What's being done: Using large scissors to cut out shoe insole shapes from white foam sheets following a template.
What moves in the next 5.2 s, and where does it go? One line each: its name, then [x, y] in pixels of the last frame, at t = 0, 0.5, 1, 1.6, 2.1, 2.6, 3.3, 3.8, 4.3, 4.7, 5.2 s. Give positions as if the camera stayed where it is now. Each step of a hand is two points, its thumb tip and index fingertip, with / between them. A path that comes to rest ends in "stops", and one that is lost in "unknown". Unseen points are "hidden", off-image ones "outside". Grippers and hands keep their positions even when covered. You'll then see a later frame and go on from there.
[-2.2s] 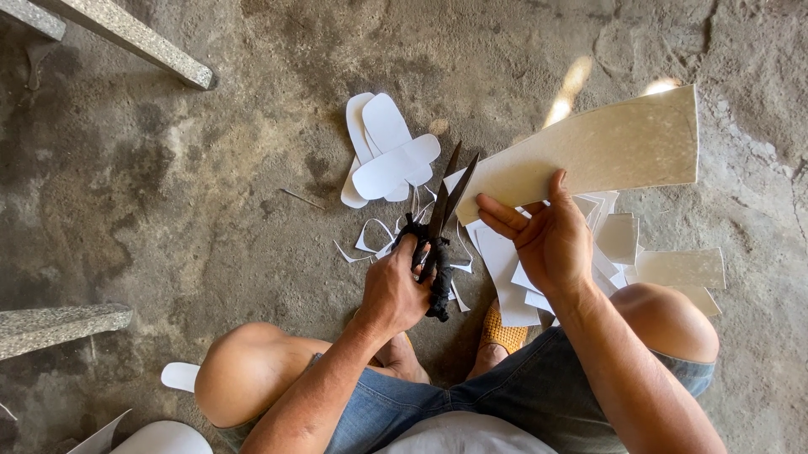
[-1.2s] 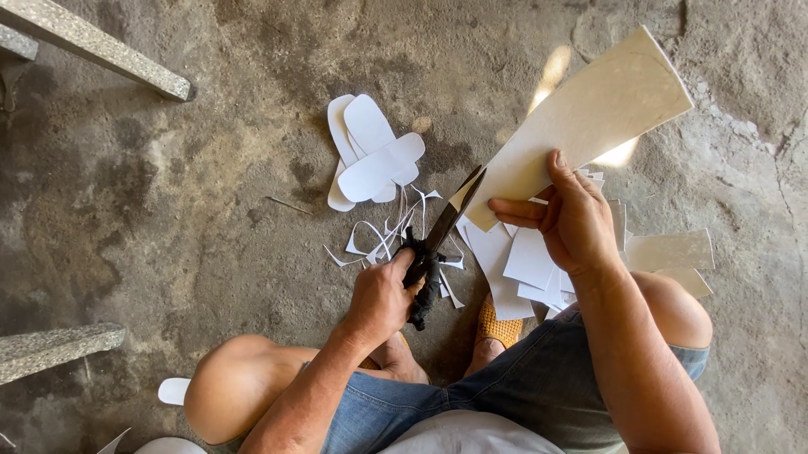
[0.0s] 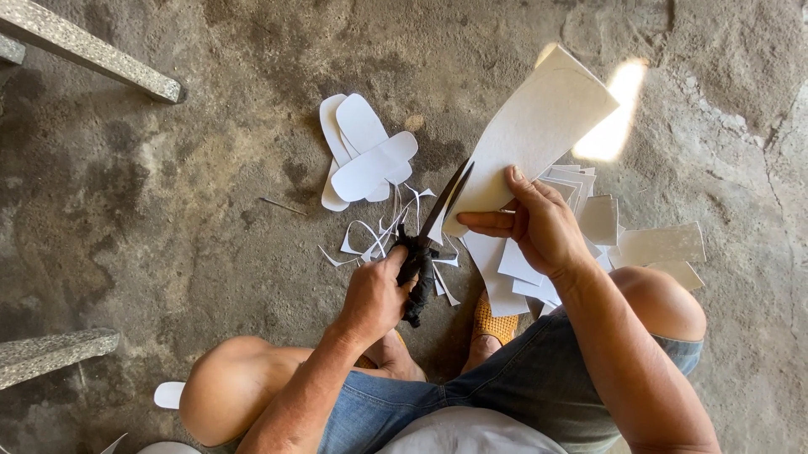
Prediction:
white foam insole sheet: [528, 141] [511, 151] [496, 161] [485, 174] [489, 176] [484, 185] [475, 193] [468, 205] [458, 217] [457, 225] [470, 225]
left hand: [419, 282]/[414, 265] [419, 282]/[415, 264] [419, 281]/[412, 262] [406, 292]/[406, 257] [417, 291]/[413, 259] [401, 293]/[404, 264] [406, 291]/[407, 266] [404, 295]/[406, 268] [411, 285]/[405, 269] stops
right hand: [516, 172]/[489, 175] [493, 186]/[467, 183] [479, 192]/[454, 186] [468, 200]/[440, 202] [497, 182]/[473, 183] [489, 187]/[468, 187] [476, 199]/[458, 198] [464, 205]/[448, 206] [459, 217]/[442, 221] [459, 221]/[445, 229] [470, 223]/[462, 238]

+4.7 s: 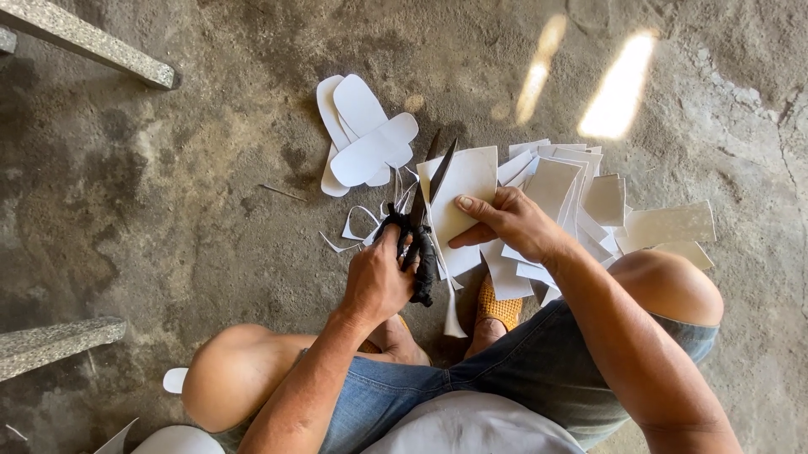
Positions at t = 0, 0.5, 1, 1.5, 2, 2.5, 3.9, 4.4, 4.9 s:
large black-handled scissors: [417, 219] [418, 219] [422, 226] [421, 226] [423, 226] [419, 227] [410, 216] [407, 196] [413, 200]
white foam insole sheet: [458, 206] [472, 204] [491, 198] [481, 203] [484, 204] [481, 211] [471, 121] [542, 141] [542, 146]
left hand: [418, 265]/[409, 248] [416, 263]/[410, 247] [415, 269]/[410, 251] [415, 268]/[408, 251] [413, 270]/[407, 249] [411, 269]/[408, 248] [426, 258]/[437, 251] [417, 244]/[414, 226] [422, 240]/[410, 226]
right hand: [461, 201]/[446, 209] [471, 203]/[463, 218] [496, 190]/[496, 193] [483, 195]/[487, 200] [481, 202]/[492, 204] [476, 206]/[489, 202] [468, 168]/[441, 183] [502, 162]/[489, 146] [501, 165]/[488, 148]

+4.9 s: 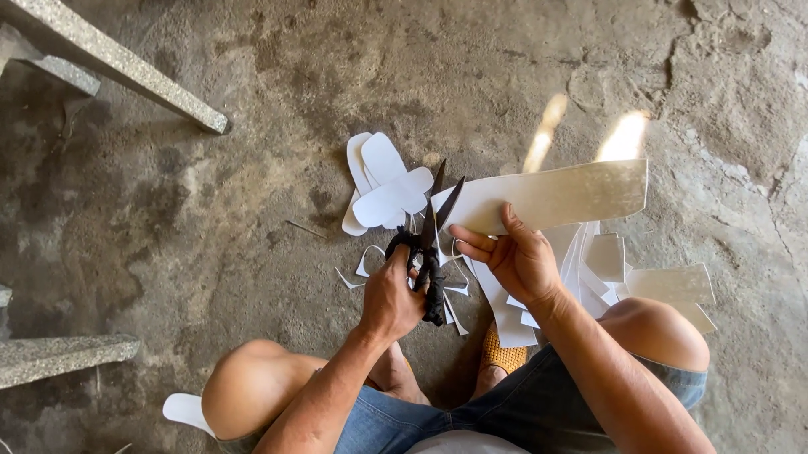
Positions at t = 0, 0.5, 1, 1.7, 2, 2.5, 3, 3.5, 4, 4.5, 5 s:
large black-handled scissors: [428, 238] [427, 238] [433, 245] [432, 250] [432, 255] stops
white foam insole sheet: [543, 199] [549, 198] [559, 184] [550, 189] [548, 187] [540, 193] [534, 178] [514, 187] [508, 190] [499, 192] [492, 197]
left hand: [434, 274]/[424, 261] [430, 277]/[422, 263] [426, 291]/[421, 273] [426, 293]/[419, 278] [423, 299]/[418, 281] [423, 302]/[418, 284] [422, 303]/[418, 282] [423, 301]/[417, 282] [423, 302]/[419, 283] [423, 304]/[420, 282] [429, 300]/[425, 281]
right hand: [507, 213]/[495, 199] [509, 213]/[497, 195] [519, 208]/[506, 193] [506, 213]/[494, 201] [510, 213]/[498, 202] [506, 219]/[493, 208] [538, 194]/[507, 193] [529, 199]/[500, 205] [518, 204]/[489, 209] [510, 209]/[481, 212] [498, 218]/[471, 219]

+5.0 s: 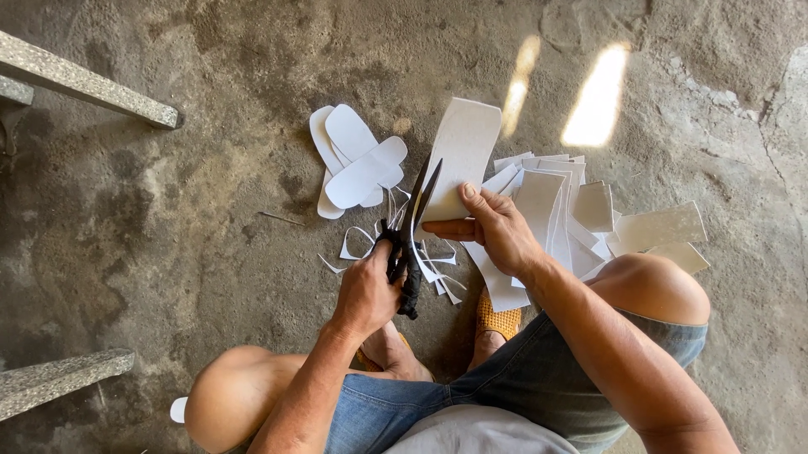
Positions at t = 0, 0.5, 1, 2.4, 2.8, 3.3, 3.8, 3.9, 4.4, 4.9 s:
white foam insole sheet: [458, 161] [457, 174] [455, 178] [447, 194] [446, 200] [442, 210] [441, 220] [440, 221] [450, 226] [457, 228]
right hand: [466, 185]/[440, 188] [477, 175]/[457, 169] [476, 175]/[450, 179] [462, 186]/[441, 187] [460, 190]/[437, 194] [450, 196]/[431, 203] [452, 199]/[438, 208] [452, 200]/[438, 208] [460, 200]/[451, 211] [455, 209]/[453, 215]

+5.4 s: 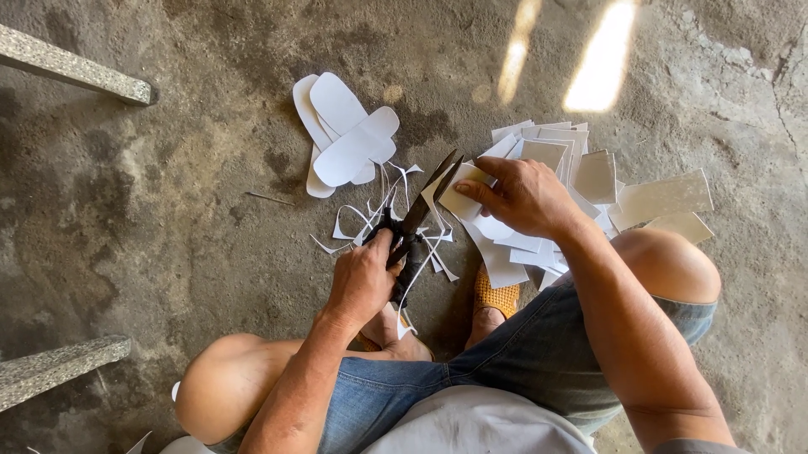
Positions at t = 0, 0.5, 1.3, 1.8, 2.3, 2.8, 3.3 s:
large black-handled scissors: [410, 223] [414, 227] [417, 239] [415, 237] [396, 239] [379, 293] [304, 266]
white foam insole sheet: [472, 202] [472, 199] [523, 164] [518, 169] [512, 182] [421, 175] [401, 256]
left hand: [398, 269]/[393, 247] [396, 273]/[396, 249] [393, 284]/[395, 260] [391, 285]/[392, 260] [375, 287]/[371, 267] [367, 322]/[352, 314] [304, 308]/[291, 293]
right hand: [462, 184]/[469, 183] [455, 201]/[471, 194] [472, 199]/[480, 181] [474, 188]/[471, 185] [506, 146]/[510, 152] [463, 134]/[471, 144] [437, 159]/[448, 155]

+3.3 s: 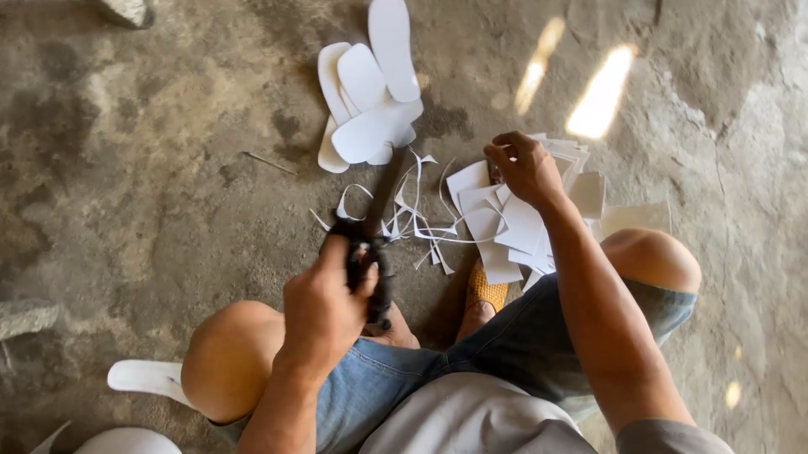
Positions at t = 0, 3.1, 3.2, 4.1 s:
large black-handled scissors: [371, 227] hidden [356, 154] [377, 120]
white foam sheet with traced outline: hidden [649, 95] [591, 91] [466, 146]
right hand: [489, 147]/[492, 146] [670, 117]/[661, 120] [629, 104]/[605, 106] [492, 127]/[487, 152]

